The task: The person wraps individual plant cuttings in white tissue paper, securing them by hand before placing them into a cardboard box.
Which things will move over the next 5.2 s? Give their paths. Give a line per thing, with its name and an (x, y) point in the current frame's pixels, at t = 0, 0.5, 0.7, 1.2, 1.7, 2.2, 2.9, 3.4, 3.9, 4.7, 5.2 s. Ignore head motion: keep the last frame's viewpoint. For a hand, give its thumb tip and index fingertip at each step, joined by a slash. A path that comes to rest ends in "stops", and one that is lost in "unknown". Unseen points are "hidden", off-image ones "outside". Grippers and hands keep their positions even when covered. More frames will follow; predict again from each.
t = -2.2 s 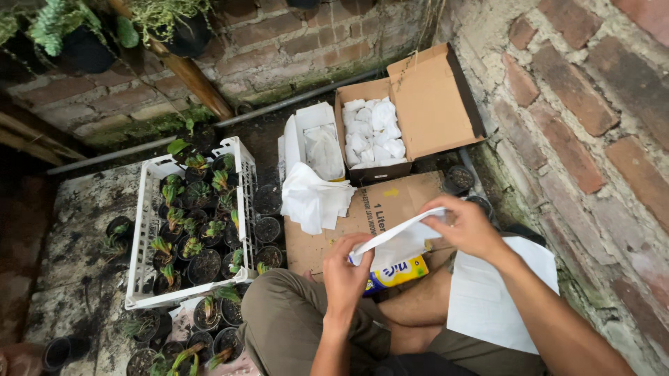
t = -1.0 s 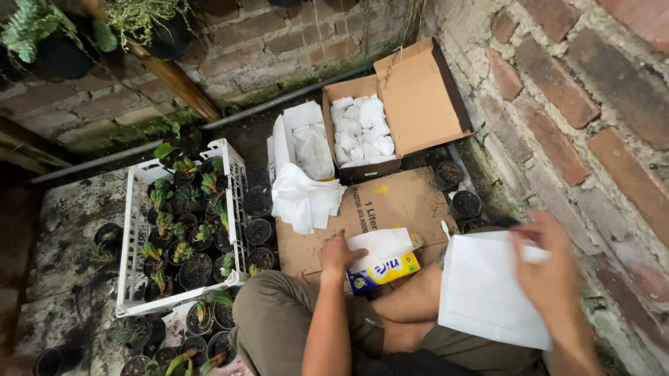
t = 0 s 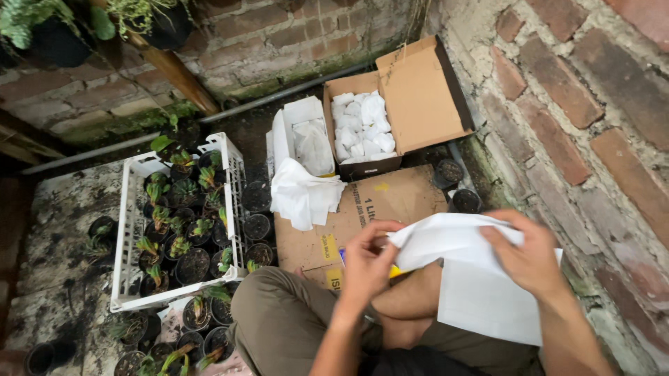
yellow and blue tissue pack: (391, 269) (391, 269) (391, 269) (389, 263) (351, 255) (351, 255) (384, 266) stops
white tissue sheet: (455, 240) (518, 306) (505, 291) (512, 295) hidden hidden hidden hidden hidden hidden hidden
white tissue sheet: hidden (380, 248) (380, 248) (390, 246) (455, 287) (517, 307) (511, 283) hidden hidden hidden hidden
white tissue sheet: hidden hidden hidden hidden hidden (379, 247) (375, 249) (432, 252) (529, 312) (517, 284) hidden
white tissue sheet: hidden hidden hidden hidden hidden hidden hidden hidden (381, 246) (372, 241) (501, 281)
left hand: (397, 241)/(405, 230) (471, 252)/(474, 246) (440, 244)/(437, 237) (371, 248)/(371, 240) (419, 258)/(412, 241) (484, 248)/(476, 234) (363, 249)/(359, 246) (401, 263)/(398, 250) (502, 252)/(488, 256) (361, 258)/(353, 252) (429, 276)/(439, 258)
right hand: (484, 230)/(483, 218) (573, 270)/(575, 280) (569, 266)/(584, 262) (435, 244)/(439, 220) (479, 280)/(488, 240) (572, 276)/(583, 262) (392, 248)/(376, 223) (463, 255)/(455, 245) (587, 281)/(587, 304) (393, 228)/(392, 228) (551, 279)/(548, 269)

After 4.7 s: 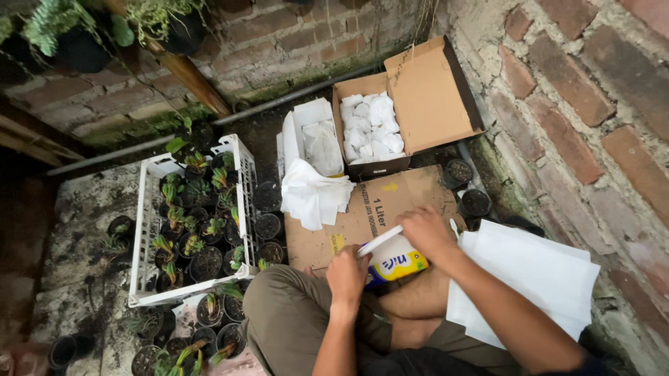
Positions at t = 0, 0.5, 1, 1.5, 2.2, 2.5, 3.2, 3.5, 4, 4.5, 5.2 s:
yellow and blue tissue pack: (393, 263) (393, 263) (393, 263) (394, 261) (393, 254) (393, 254) (398, 262) (405, 253) (405, 253) (403, 259) (388, 259)
white tissue sheet: (382, 241) (511, 280) (529, 302) (510, 293) hidden hidden hidden hidden hidden hidden hidden
white tissue sheet: hidden (384, 245) (384, 245) (395, 240) (475, 318) (517, 313) (510, 288) hidden hidden hidden hidden
white tissue sheet: hidden hidden hidden hidden (392, 248) (392, 248) (401, 238) (442, 246) (530, 320) (522, 296) hidden
white tissue sheet: hidden hidden hidden hidden hidden hidden hidden hidden (394, 250) (410, 246) (493, 295)
left hand: (370, 258)/(362, 252) (438, 274)/(449, 256) (498, 253)/(485, 256) (392, 237)/(380, 227) (499, 305)/(493, 291) (543, 269)/(532, 257) (388, 249)/(380, 248) (427, 265)/(429, 255) (496, 266)/(499, 246) (417, 261)/(395, 226) (486, 302)/(491, 288)
right hand: (402, 229)/(402, 230) (562, 280)/(559, 270) (584, 282)/(595, 287) (537, 259)/(556, 240) (521, 324)/(513, 310) (560, 303)/(555, 299) (549, 263)/(568, 244) (452, 282)/(488, 208) (585, 307)/(583, 310) (593, 294)/(657, 297) (479, 307)/(490, 279)

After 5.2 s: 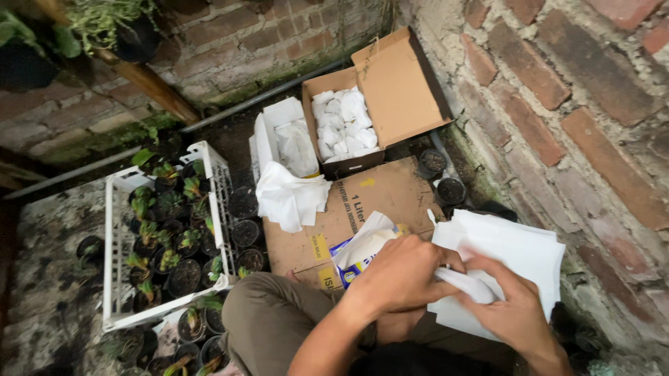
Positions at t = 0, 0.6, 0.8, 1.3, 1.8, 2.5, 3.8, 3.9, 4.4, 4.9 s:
yellow and blue tissue pack: (358, 258) (358, 258) (380, 252) (377, 251) (377, 251) (382, 252) (353, 261) (382, 253) (359, 254) (359, 254)
white tissue sheet: (465, 284) (512, 283) (505, 280) hidden hidden hidden hidden hidden hidden hidden
white tissue sheet: (366, 238) (366, 238) (377, 224) (409, 223) (503, 296) (500, 281) hidden hidden hidden hidden
white tissue sheet: hidden hidden hidden hidden (372, 237) (379, 233) (506, 273) (502, 274) hidden hidden
white tissue sheet: hidden hidden hidden hidden hidden hidden (351, 252) (386, 238) (431, 260) (523, 291)
left hand: (459, 292)/(463, 276) (456, 235)/(453, 228) (391, 228)/(353, 204) (381, 241)/(391, 225) (485, 263)/(476, 252) (361, 232)/(357, 234) (425, 234)/(414, 220) (391, 251)/(375, 220) (404, 278)/(415, 259) (487, 251)/(479, 243)
right hand: (456, 294)/(465, 266) (556, 271)/(580, 272) (534, 271)/(623, 263) (464, 283)/(496, 224) (539, 280)/(536, 276) (563, 264)/(610, 267) (551, 259)/(574, 261) (563, 257)/(564, 288) (472, 296)/(506, 224) (568, 268)/(583, 278)

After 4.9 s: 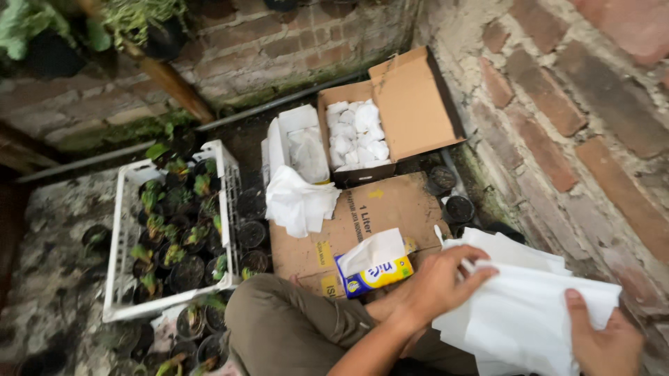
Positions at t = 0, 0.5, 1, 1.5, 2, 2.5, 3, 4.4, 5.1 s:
white tissue sheet: (528, 313) (509, 301) hidden hidden hidden hidden hidden hidden hidden
white tissue sheet: (372, 251) (380, 249) (421, 239) (512, 349) (508, 303) hidden hidden hidden hidden
white tissue sheet: hidden hidden hidden (368, 271) (368, 271) (391, 243) (490, 355) hidden hidden
white tissue sheet: hidden hidden hidden hidden hidden hidden (384, 262) (465, 283) (514, 315)
left hand: (495, 271)/(487, 262) (370, 252)/(359, 243) (420, 261)/(419, 256) (503, 331)/(501, 319) (449, 233)/(442, 231) (379, 247)/(377, 248) (474, 364)/(483, 350) (470, 324)/(469, 307) (515, 263)/(507, 256)
right hand: (573, 294)/(587, 306) (586, 283)/(646, 283) (496, 302)/(536, 251) (551, 359)/(547, 354) (562, 295)/(583, 290) (571, 281)/(570, 271) (507, 374)/(499, 264) (505, 361)/(536, 244) (563, 305)/(566, 324)

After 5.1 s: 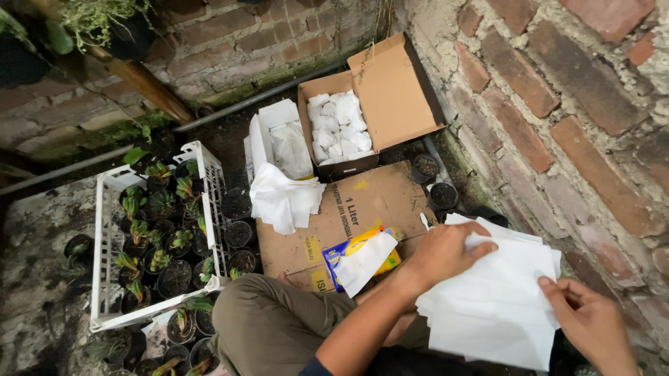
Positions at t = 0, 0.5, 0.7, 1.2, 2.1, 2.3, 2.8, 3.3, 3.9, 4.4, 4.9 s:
yellow and blue tissue pack: (361, 261) (364, 255) (365, 256) (365, 254) (365, 254) (378, 255) (373, 251) (379, 106) (412, 94) stops
white tissue sheet: (493, 298) (481, 277) (481, 276) hidden hidden hidden hidden hidden hidden hidden hidden
white tissue sheet: (364, 262) (378, 250) (376, 242) (409, 276) (501, 288) hidden hidden hidden hidden hidden hidden
left hand: (493, 247)/(487, 239) (391, 284)/(360, 256) (360, 257)/(360, 257) (417, 317)/(434, 305) (464, 247)/(442, 228) (369, 237)/(338, 239) (364, 286)/(351, 228) (399, 130)/(346, 127) (427, 106)/(381, 105) (460, 252)/(431, 244) (454, 281)/(446, 273)
right hand: (544, 284)/(548, 302) (511, 250)/(528, 226) (524, 255)/(529, 235) (472, 345)/(519, 243) (544, 279)/(582, 257) (563, 281)/(593, 279) (585, 279)/(584, 269) (578, 281)/(573, 274) (587, 299)/(577, 289) (547, 284)/(542, 283) (504, 295)/(547, 282)

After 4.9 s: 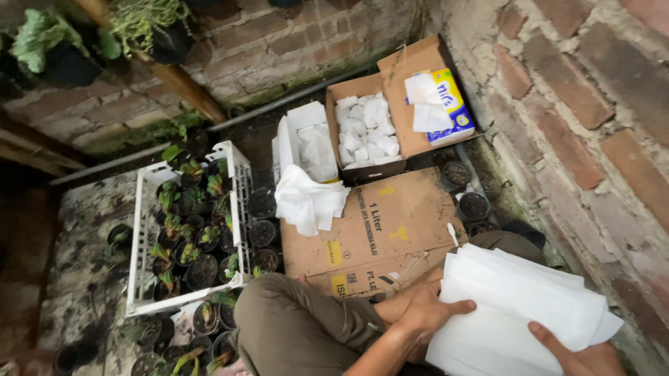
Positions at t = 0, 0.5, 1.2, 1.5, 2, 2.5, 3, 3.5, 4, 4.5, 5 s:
stack of white tissues: (517, 311) (388, 234) (315, 200) (311, 203) (304, 213) (304, 213) (304, 213) (304, 213) (302, 211) (293, 208) (299, 207)
left hand: (477, 302)/(468, 292) (352, 238)/(344, 215) (283, 194)/(272, 190) (275, 187)/(271, 185) (229, 199)/(246, 214) (244, 242)/(251, 237) (243, 244)/(250, 238) (262, 227)/(265, 224) (262, 226)/(265, 226) (263, 226)/(266, 226) (302, 220)/(291, 205)
right hand: (533, 322)/(584, 311) (398, 233)/(419, 209) (327, 196)/(349, 173) (327, 199)/(341, 186) (355, 194)/(371, 213) (452, 189)/(456, 196) (450, 242)/(456, 236) (355, 209)/(366, 202) (326, 205)/(350, 207) (318, 188)/(314, 204) (314, 184)/(316, 196)

